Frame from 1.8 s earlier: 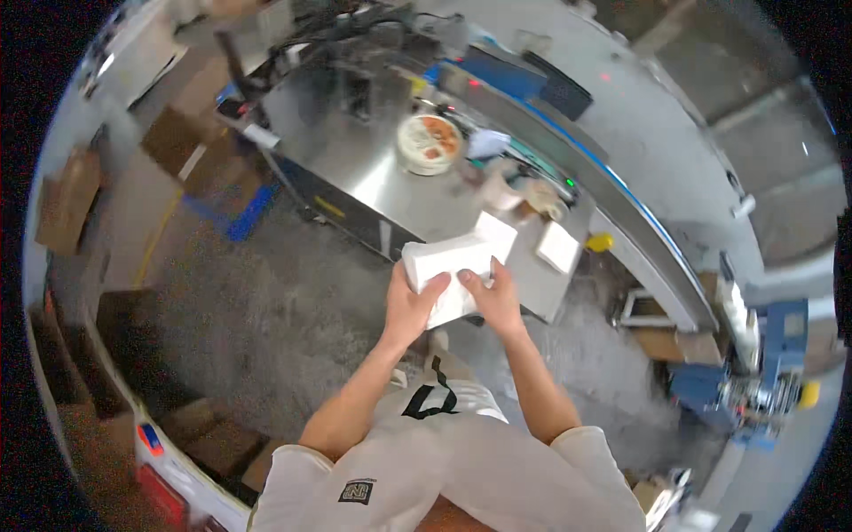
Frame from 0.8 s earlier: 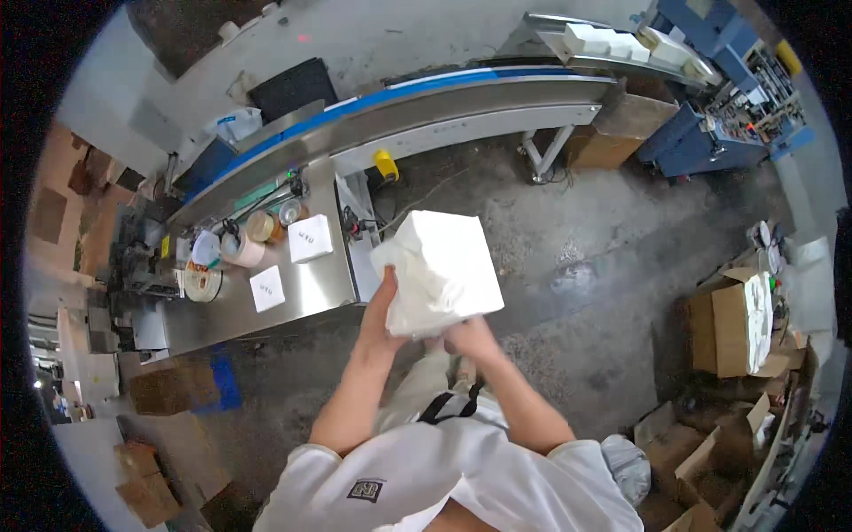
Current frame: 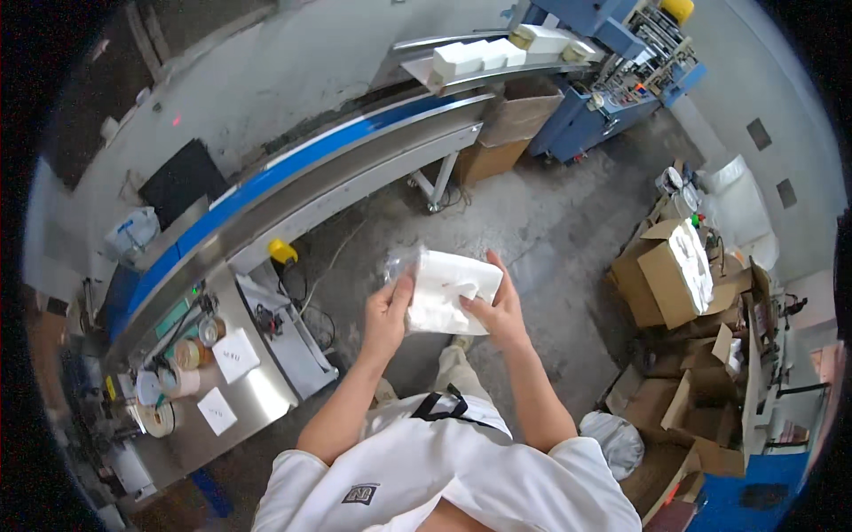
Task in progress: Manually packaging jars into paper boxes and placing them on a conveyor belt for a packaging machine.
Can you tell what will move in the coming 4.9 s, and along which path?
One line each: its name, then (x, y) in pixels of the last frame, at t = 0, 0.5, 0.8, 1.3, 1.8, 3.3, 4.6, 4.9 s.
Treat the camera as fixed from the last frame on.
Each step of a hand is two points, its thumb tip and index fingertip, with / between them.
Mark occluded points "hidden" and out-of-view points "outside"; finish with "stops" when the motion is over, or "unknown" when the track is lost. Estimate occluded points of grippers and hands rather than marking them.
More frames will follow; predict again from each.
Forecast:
stack of white printed napkins: (451, 294) (578, 239) (594, 255) (479, 178) (345, 177) (372, 127) (284, 226) (245, 287)
clear plastic wrapper: (423, 285) (452, 239) (491, 209) (348, 230) (216, 405) (216, 415) stops
crumpled white napkin: hidden hidden hidden hidden hidden (383, 121) (281, 185) (249, 221)
left hand: (409, 280)/(420, 281) (455, 209)/(457, 207) (506, 191)/(503, 189) (329, 217)/(328, 216) (207, 396)/(202, 409) (366, 126)/(364, 132) (263, 229)/(269, 226) (230, 299)/(236, 292)
right hand: (470, 298)/(494, 256) (591, 245)/(590, 241) (608, 254)/(600, 255) (484, 176)/(481, 176) (347, 162)/(354, 156) (401, 124)/(392, 111) (281, 188)/(282, 170) (242, 199)/(235, 194)

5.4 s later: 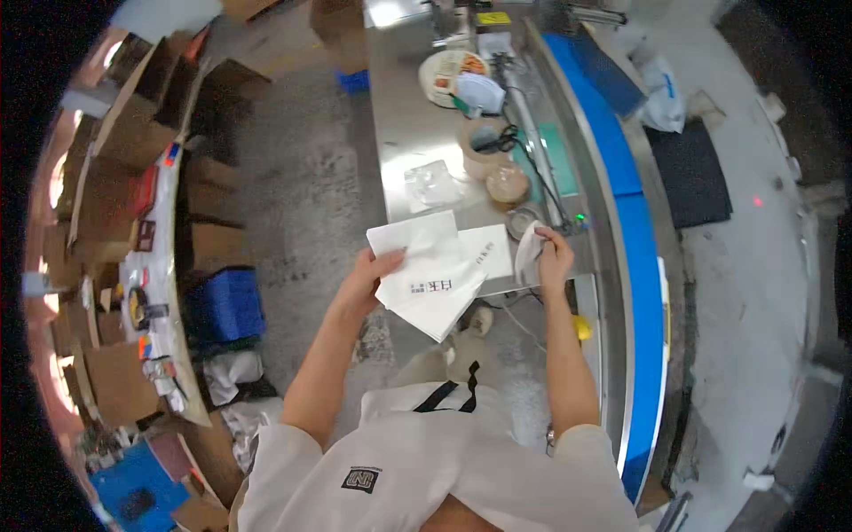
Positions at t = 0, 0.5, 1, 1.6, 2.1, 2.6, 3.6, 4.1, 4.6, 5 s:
stack of white printed napkins: (423, 267) (413, 242) (400, 254) (415, 257) (419, 253) (436, 253) (431, 281) (429, 282) (419, 273) (426, 261)
crumpled white napkin: (528, 253) (497, 221) stops
left hand: (406, 256)/(410, 245) (388, 225)/(393, 211) (390, 219)/(421, 223) (389, 213)/(432, 229) (385, 236)/(432, 224) (407, 251)/(431, 217) (418, 271)/(422, 227) (398, 227)/(435, 243) (385, 215)/(430, 224) (393, 218)/(432, 221)
right hand: (549, 244)/(541, 233) (464, 248)/(472, 218) (433, 237)/(446, 215) (432, 234)/(451, 207) (446, 239)/(464, 215) (500, 242)/(513, 223) (460, 266)/(496, 255) (454, 277)/(504, 267) (483, 281)/(491, 237) (477, 300)/(493, 261)

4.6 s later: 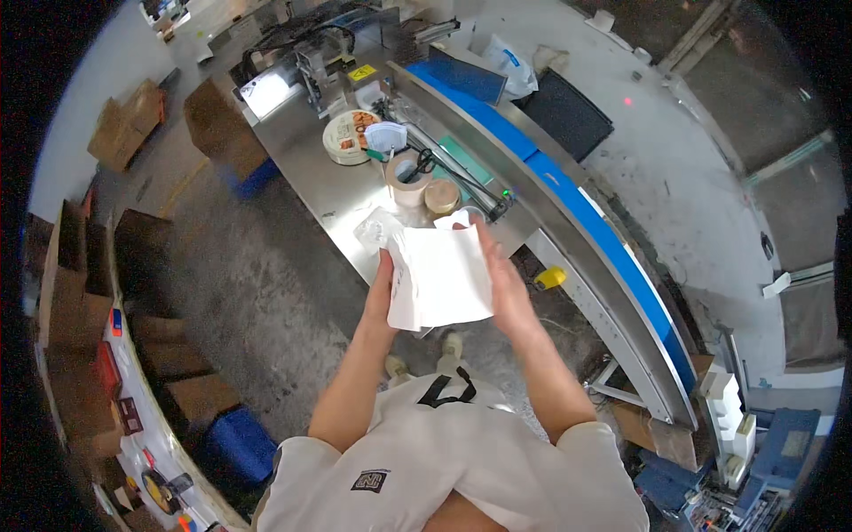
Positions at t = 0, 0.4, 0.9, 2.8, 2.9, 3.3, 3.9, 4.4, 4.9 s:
stack of white printed napkins: (441, 277) (439, 267) (463, 347) (500, 274) (503, 274) (508, 247) (491, 93) (471, 86) (532, 136)
left hand: (388, 250)/(423, 242) (396, 249)/(421, 241) (411, 286)/(452, 288) (493, 292)/(448, 243) (493, 292)/(449, 241) (490, 254)/(450, 212) (449, 234)/(421, 230) (423, 194)/(386, 188) (528, 141)/(479, 107)
right hand: (498, 243)/(479, 221) (499, 262)/(485, 241) (494, 352)/(475, 296) (519, 284)/(539, 263) (521, 287)/(542, 264) (528, 264)/(546, 236) (506, 94)/(506, 93) (484, 80)/(476, 59) (530, 123)/(488, 109)

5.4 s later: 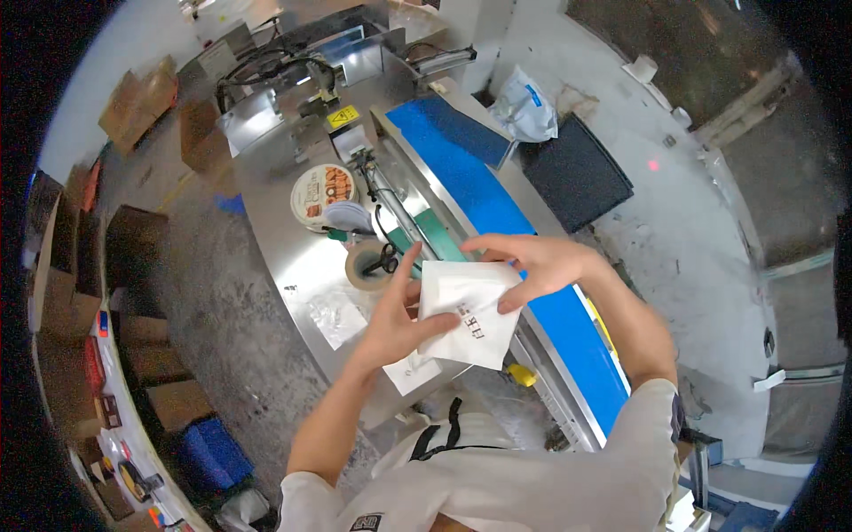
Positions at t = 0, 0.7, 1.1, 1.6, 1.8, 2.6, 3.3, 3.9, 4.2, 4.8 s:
stack of white printed napkins: (469, 313) (502, 336) (498, 292) (488, 249) (492, 235) (476, 257) (502, 294) (482, 308) (472, 325) (467, 303)
left hand: (460, 323)/(422, 250) (489, 369)/(466, 266) (472, 300)/(434, 242) (471, 252)/(435, 223) (468, 231)/(440, 209) (437, 235)/(461, 235) (454, 259)/(488, 254) (461, 296)/(454, 260) (458, 304)/(458, 284) (449, 292)/(435, 269)
right hand: (513, 316)/(469, 253) (545, 359)/(515, 282) (604, 266)/(523, 244) (513, 256)/(526, 231) (517, 239)/(525, 218) (495, 265)/(534, 215) (524, 318)/(569, 250) (503, 315)/(541, 260) (500, 324)/(536, 270) (496, 323)/(490, 299)

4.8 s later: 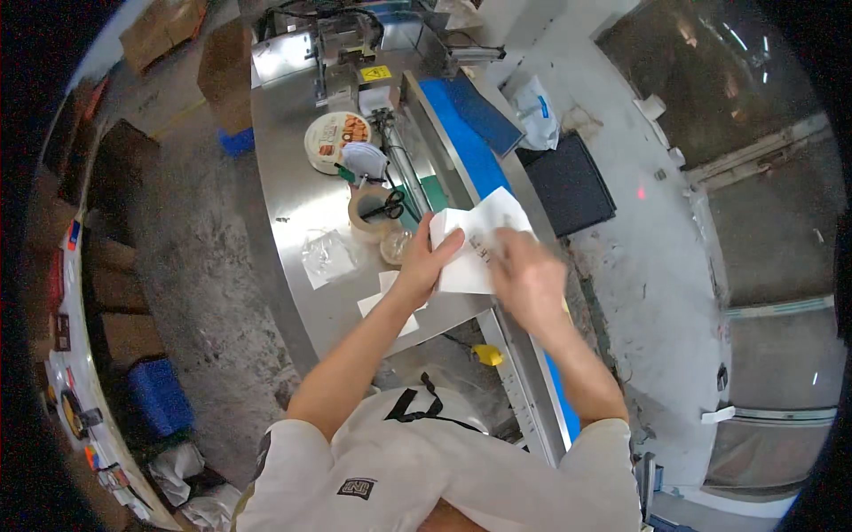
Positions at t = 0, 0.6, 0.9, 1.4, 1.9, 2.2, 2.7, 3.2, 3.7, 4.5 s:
stack of white printed napkins: (477, 245) (473, 250) (482, 256) (483, 260) (482, 261) (483, 261) (492, 283) (501, 263) (531, 295) (512, 275)
left hand: (460, 233)/(443, 218) (449, 232)/(435, 215) (450, 226)/(457, 219) (455, 226)/(471, 226) (454, 228)/(471, 226) (462, 238)/(467, 219) (487, 263)/(483, 219) (478, 262)/(452, 230) (515, 335)/(487, 229) (484, 282)/(459, 228)
right hand: (506, 262)/(507, 236) (530, 244)/(528, 239) (541, 232)/(538, 228) (522, 237)/(522, 234) (519, 243)/(518, 237) (518, 244)/(516, 239) (515, 274)/(499, 215) (528, 265)/(536, 241) (556, 304)/(558, 253) (518, 311)/(593, 274)

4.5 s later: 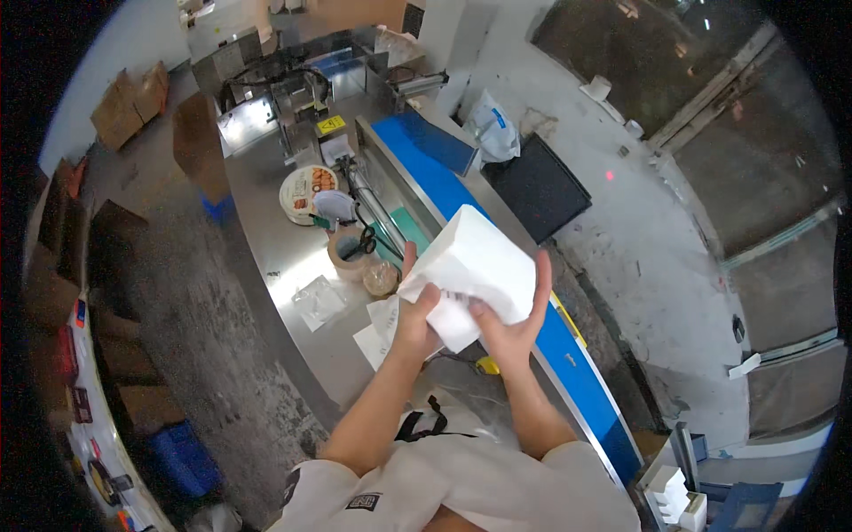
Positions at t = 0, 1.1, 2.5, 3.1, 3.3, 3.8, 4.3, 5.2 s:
stack of white printed napkins: (467, 275) (457, 264) (491, 208) (435, 167) (383, 113) (383, 113) (383, 113) hidden
left hand: (439, 285)/(418, 247) (414, 279)/(432, 261) (480, 253)/(442, 234) (413, 331)/(384, 311) (405, 343)/(379, 325) (437, 364)/(428, 344) (502, 466)/(504, 446) outside
right hand: (477, 305)/(546, 256) (448, 301)/(522, 259) (497, 239)/(498, 233) (442, 178)/(444, 181) (446, 174)/(449, 182) (518, 231)/(512, 231) (585, 410)/(578, 404) outside

